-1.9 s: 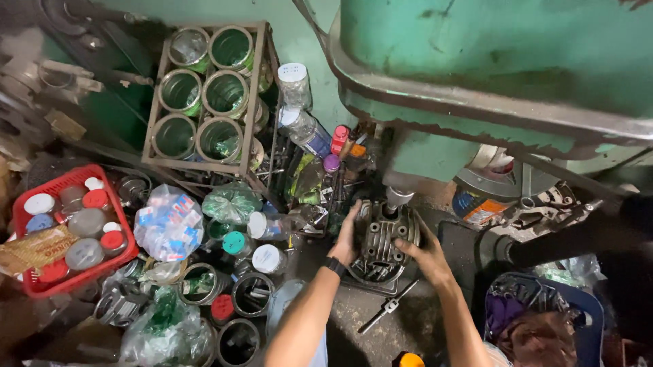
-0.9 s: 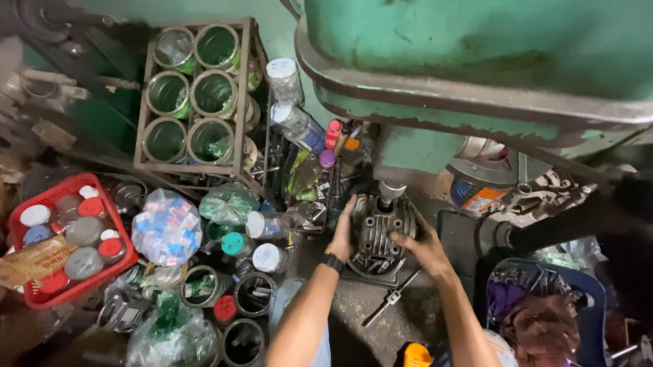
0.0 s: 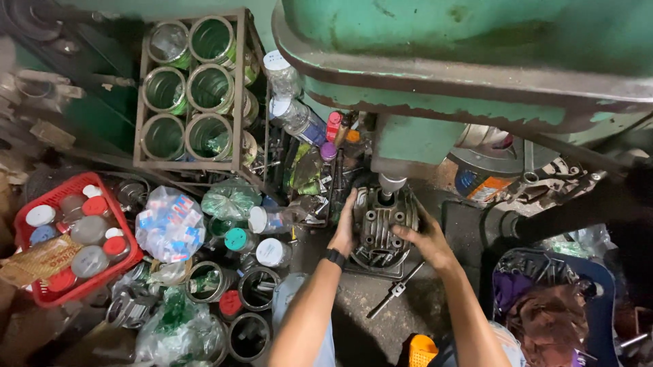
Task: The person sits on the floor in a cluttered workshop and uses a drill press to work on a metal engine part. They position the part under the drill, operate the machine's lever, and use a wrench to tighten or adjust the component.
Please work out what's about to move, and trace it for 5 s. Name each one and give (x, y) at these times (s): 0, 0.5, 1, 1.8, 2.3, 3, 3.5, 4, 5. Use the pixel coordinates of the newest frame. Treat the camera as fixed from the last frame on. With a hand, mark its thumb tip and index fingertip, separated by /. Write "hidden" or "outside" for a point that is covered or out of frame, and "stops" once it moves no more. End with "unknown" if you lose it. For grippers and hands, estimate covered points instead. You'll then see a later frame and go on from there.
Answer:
finned metal engine cylinder head: (383, 228) (383, 227) (387, 227) (399, 237) (384, 230) (371, 237) (375, 233) stops
left hand: (353, 191)/(374, 193) (354, 190)/(374, 191) (352, 200)/(356, 201) (502, 163)/(492, 152) (520, 168)/(509, 136) (343, 200)/(355, 200) (347, 195)/(367, 196) stops
right hand: (396, 230)/(408, 198) (394, 230)/(410, 200) (397, 230)/(415, 199) (402, 237)/(399, 221) (390, 235)/(388, 223) (388, 237)/(400, 205) stops

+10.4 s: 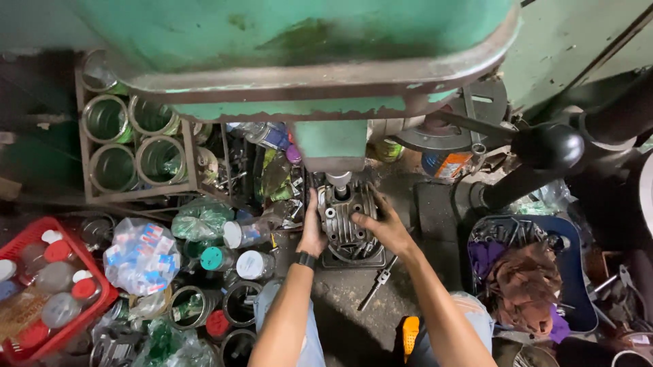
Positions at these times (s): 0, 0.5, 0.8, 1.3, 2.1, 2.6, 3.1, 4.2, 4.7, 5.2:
finned metal engine cylinder head: (347, 222) (349, 222) (349, 222) (348, 224) (350, 225) (348, 224) (360, 226) (342, 220) (351, 228) (351, 228)
left hand: (311, 191)/(335, 189) (312, 191)/(336, 190) (312, 192)/(338, 192) (311, 192)/(334, 190) (313, 193)/(334, 191) (326, 227)/(325, 222) (437, 143)/(432, 127) (333, 233)/(385, 224) (317, 196)/(326, 199) (316, 197)/(336, 194)
right hand: (354, 218)/(370, 188) (354, 219)/(370, 186) (354, 220)/(369, 188) (350, 230)/(371, 187) (352, 226)/(371, 187) (347, 227)/(365, 189) (355, 227)/(353, 209) (357, 232)/(365, 198) (360, 225)/(372, 193) (359, 227)/(371, 194)

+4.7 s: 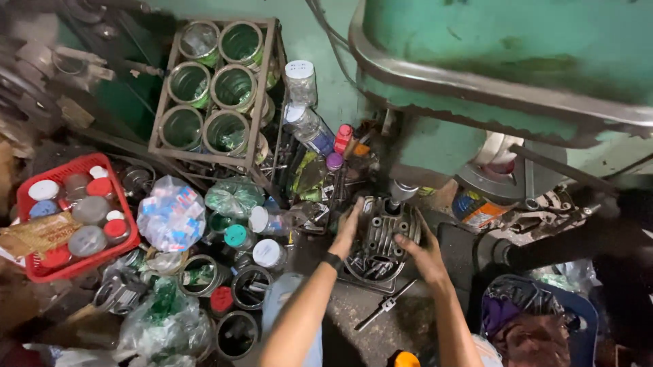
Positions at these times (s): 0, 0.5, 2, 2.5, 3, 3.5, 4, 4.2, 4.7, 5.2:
left hand: (357, 198)/(363, 204) (358, 198)/(375, 202) stops

